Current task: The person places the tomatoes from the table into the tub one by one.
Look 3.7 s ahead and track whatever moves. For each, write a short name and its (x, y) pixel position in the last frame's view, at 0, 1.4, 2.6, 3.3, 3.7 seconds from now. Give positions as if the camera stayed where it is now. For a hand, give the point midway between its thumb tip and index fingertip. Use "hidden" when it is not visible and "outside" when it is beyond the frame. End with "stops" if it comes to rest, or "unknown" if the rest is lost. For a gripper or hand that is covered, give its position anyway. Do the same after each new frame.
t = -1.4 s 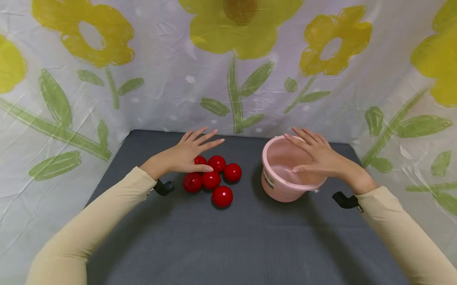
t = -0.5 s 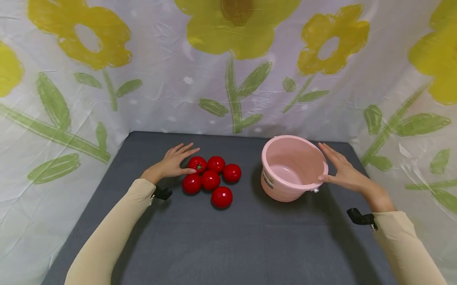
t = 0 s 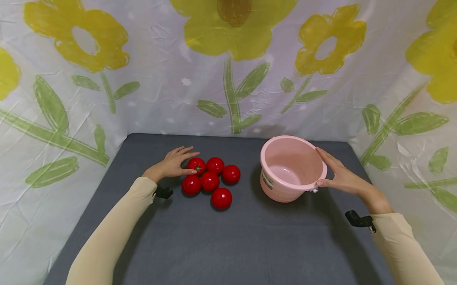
red tomato: (196, 166) (200, 156) (228, 138) (248, 130) (263, 127)
left hand: (193, 162) (198, 154) (228, 136) (249, 129) (264, 127)

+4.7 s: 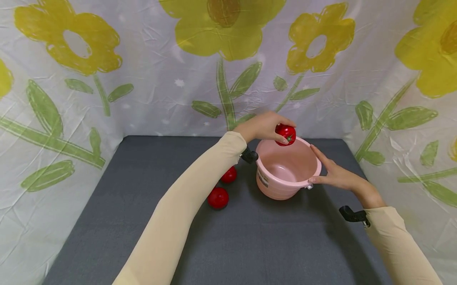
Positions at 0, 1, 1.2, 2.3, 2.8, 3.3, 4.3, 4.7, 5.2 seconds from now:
red tomato: (286, 134) (293, 160) (270, 172) stops
red tomato: (212, 165) (212, 165) (212, 165) (212, 165) (212, 165) (212, 165) (209, 161) (209, 150) (216, 141)
left hand: (287, 135) (297, 157) (299, 157) (260, 136) (220, 147) (211, 160) (210, 159) (211, 148) (217, 137)

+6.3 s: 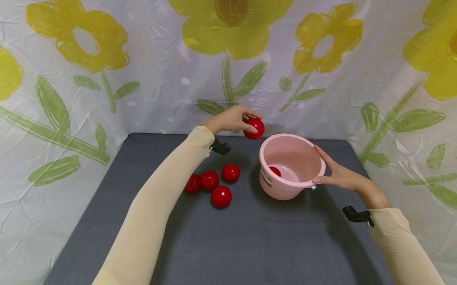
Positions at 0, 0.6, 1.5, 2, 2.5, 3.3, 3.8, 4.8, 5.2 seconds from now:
red tomato: (253, 128) (269, 130) (294, 142) (301, 150) (290, 172) stops
left hand: (255, 125) (271, 127) (296, 139) (303, 149) (307, 157) (295, 142) (261, 128) (230, 159) (232, 167)

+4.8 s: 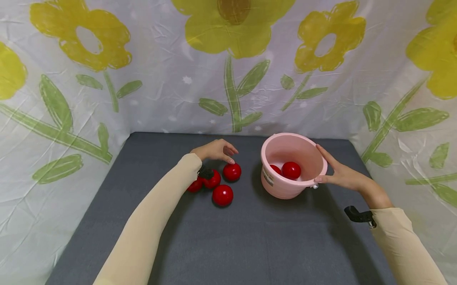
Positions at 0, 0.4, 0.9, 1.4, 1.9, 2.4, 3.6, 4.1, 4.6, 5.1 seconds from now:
red tomato: (231, 172) (232, 172) (232, 171) (234, 166) (239, 143) (243, 128) (281, 132) (291, 140) (296, 150) (299, 161)
left hand: (232, 158) (233, 166) (232, 169) (234, 162) (239, 140) (243, 124) (282, 129) (292, 137) (297, 148) (301, 158)

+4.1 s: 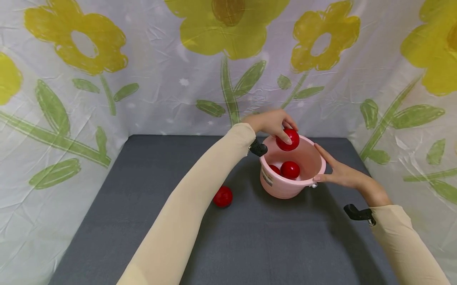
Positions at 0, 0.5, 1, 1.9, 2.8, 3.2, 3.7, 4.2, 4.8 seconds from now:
red tomato: (288, 139) (293, 149) (295, 160) hidden hidden hidden hidden hidden hidden
red tomato: (211, 181) (211, 181) (211, 181) (211, 181) (211, 181) (211, 181) (211, 179) (211, 180) (214, 171)
left hand: (289, 137) (295, 147) (299, 157) (281, 142) (225, 156) (214, 169) (212, 176) (212, 176) (214, 168)

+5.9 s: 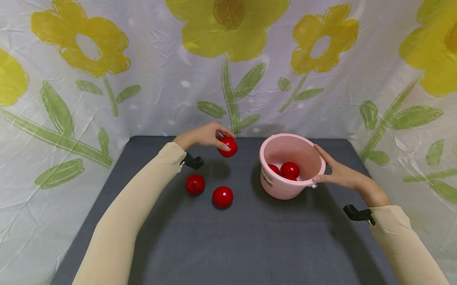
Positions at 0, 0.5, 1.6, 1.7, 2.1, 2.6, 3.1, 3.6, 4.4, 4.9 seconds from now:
red tomato: (228, 146) (238, 137) (270, 131) (273, 132) (281, 134) (289, 138) (294, 142) (274, 168) stops
left hand: (228, 144) (239, 134) (271, 128) (274, 129) (283, 131) (291, 136) (296, 140) (299, 138) (280, 132) (256, 128)

